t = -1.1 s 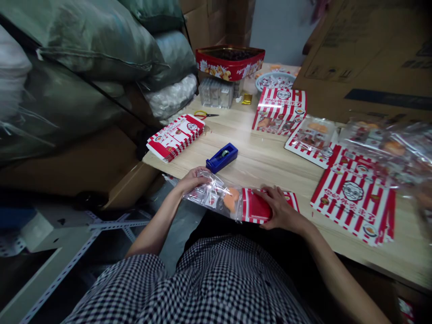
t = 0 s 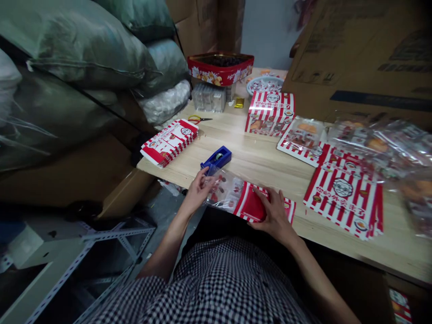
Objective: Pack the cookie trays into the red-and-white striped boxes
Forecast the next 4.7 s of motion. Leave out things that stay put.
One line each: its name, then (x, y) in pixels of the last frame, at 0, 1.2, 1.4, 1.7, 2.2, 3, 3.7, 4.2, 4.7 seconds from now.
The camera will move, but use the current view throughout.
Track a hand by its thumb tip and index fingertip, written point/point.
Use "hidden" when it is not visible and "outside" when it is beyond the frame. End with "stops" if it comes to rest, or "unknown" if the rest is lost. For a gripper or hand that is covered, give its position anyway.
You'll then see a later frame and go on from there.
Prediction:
clear plastic-wrapped cookie tray: (225, 191) (282, 186) (277, 187) (277, 184) (275, 183) (280, 182) (279, 177) hidden hidden
red-and-white striped box: (265, 206) (279, 194) (275, 194) (275, 193) (272, 192) (277, 192) (273, 190) (269, 221) (256, 240)
left hand: (219, 182)/(213, 169) (277, 190)/(276, 162) (264, 178)/(263, 166) (264, 181)/(265, 168) (260, 173)/(268, 169) (265, 174)/(269, 169) (263, 173)/(268, 168) (261, 195)/(263, 187) (251, 206)/(254, 201)
right hand: (249, 220)/(254, 189) (304, 193)/(310, 174) (297, 192)/(297, 178) (293, 188)/(294, 181) (293, 187)/(294, 184) (298, 188)/(296, 181) (306, 182)/(300, 175) (291, 203)/(290, 193) (285, 211)/(278, 200)

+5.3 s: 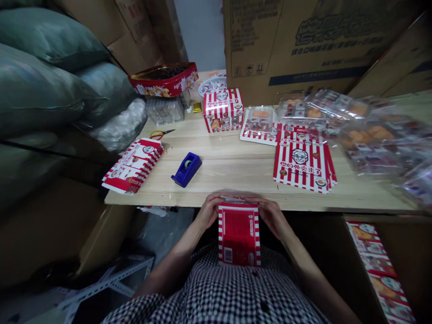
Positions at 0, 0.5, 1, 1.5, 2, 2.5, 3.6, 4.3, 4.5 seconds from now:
left hand: (226, 202)/(230, 197) (228, 204)/(232, 202) (227, 203)/(232, 202) (231, 200)/(235, 198) (232, 201)/(233, 200) (229, 205)/(237, 201) (232, 203)/(234, 204) (242, 203)/(243, 204) (246, 203)/(247, 203)
right hand: (256, 203)/(249, 201) (247, 205)/(243, 199) (248, 202)/(240, 200) (247, 200)/(240, 196) (246, 201)/(243, 199) (253, 210)/(244, 200) (252, 204)/(247, 201) (248, 208)/(241, 197) (249, 209)/(242, 195)

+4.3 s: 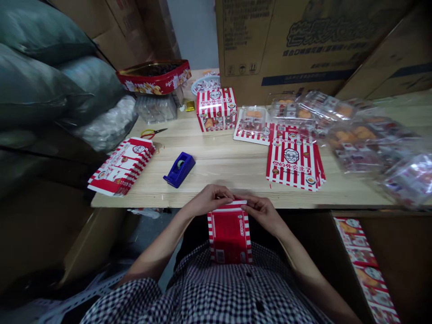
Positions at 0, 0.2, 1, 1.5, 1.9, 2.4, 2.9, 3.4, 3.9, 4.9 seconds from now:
left hand: (236, 202)/(236, 203) (240, 202)/(241, 202) (231, 209)/(236, 200) (241, 202)/(245, 205) (242, 203)/(241, 206) (245, 203)/(248, 205) (245, 205)/(251, 206) (236, 209)/(241, 201) (220, 213)/(225, 203) (227, 204)/(229, 199)
right hand: (242, 207)/(235, 196) (243, 208)/(236, 195) (249, 208)/(243, 196) (245, 209)/(239, 194) (248, 206)/(241, 195) (246, 213)/(243, 188) (247, 211)/(243, 196) (253, 210)/(246, 200) (250, 209)/(245, 205) (246, 206)/(241, 201)

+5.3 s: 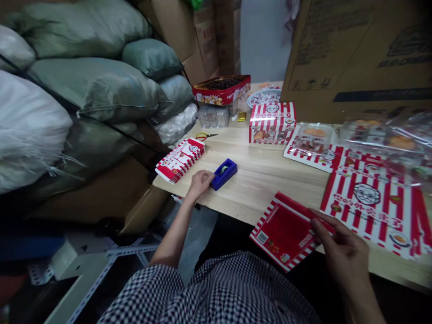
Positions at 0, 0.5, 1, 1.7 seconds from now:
red-and-white striped box: (287, 232) (273, 240) (290, 221) (285, 204)
left hand: (215, 176)/(212, 176) (211, 175)/(213, 176) (209, 184)/(207, 188) (286, 202)/(284, 210)
right hand: (312, 223)/(310, 213) (298, 231)/(298, 218) (326, 224)/(333, 212) (295, 221)/(293, 209)

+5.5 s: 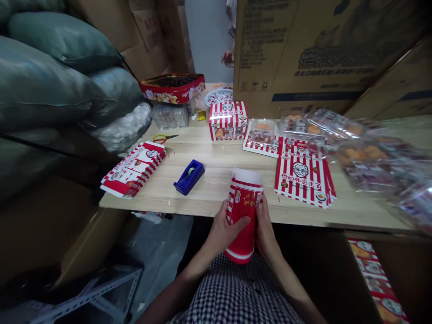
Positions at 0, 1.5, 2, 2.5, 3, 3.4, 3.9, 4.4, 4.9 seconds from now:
red-and-white striped box: (243, 217) (250, 223) (241, 234) (243, 240) (241, 227) (238, 239) (237, 238) (240, 242) (241, 243)
left hand: (247, 217)/(239, 201) (247, 208)/(245, 193) (231, 209)/(226, 192) (225, 207)/(227, 200) (230, 194)/(231, 193) (224, 205)/(225, 210) (225, 201)/(225, 195) (228, 205)/(233, 201) (233, 208)/(237, 202)
right hand: (260, 205)/(262, 190) (257, 211)/(258, 199) (249, 218)/(246, 210) (259, 211)/(259, 197) (257, 196)/(255, 191) (252, 209)/(251, 207) (251, 204)/(252, 208) (251, 207)/(249, 203) (251, 207)/(248, 204)

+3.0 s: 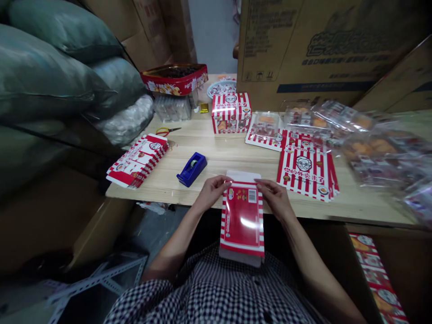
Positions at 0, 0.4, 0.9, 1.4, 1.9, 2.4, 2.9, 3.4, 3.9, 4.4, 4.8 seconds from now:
red-and-white striped box: (242, 218) (239, 230) (238, 228) (241, 232) (243, 233) (241, 233) (243, 235) (244, 236) (243, 238) (243, 232) (242, 231)
left hand: (233, 187)/(234, 185) (226, 197)/(228, 202) (227, 193)/(227, 188) (230, 197)/(235, 194) (235, 200)/(239, 195) (233, 199)/(239, 196) (239, 197)/(241, 196) (240, 201)/(244, 201) (234, 207)/(242, 201) (236, 214)/(242, 208) (238, 212)/(238, 207)
right hand: (259, 189)/(257, 184) (254, 201)/(253, 199) (253, 197)/(254, 200) (253, 199)/(251, 195) (253, 199)/(250, 196) (254, 198)/(246, 195) (253, 200)/(247, 194) (257, 203)/(247, 198) (255, 211)/(247, 202) (256, 215)/(250, 203) (254, 215)/(253, 203)

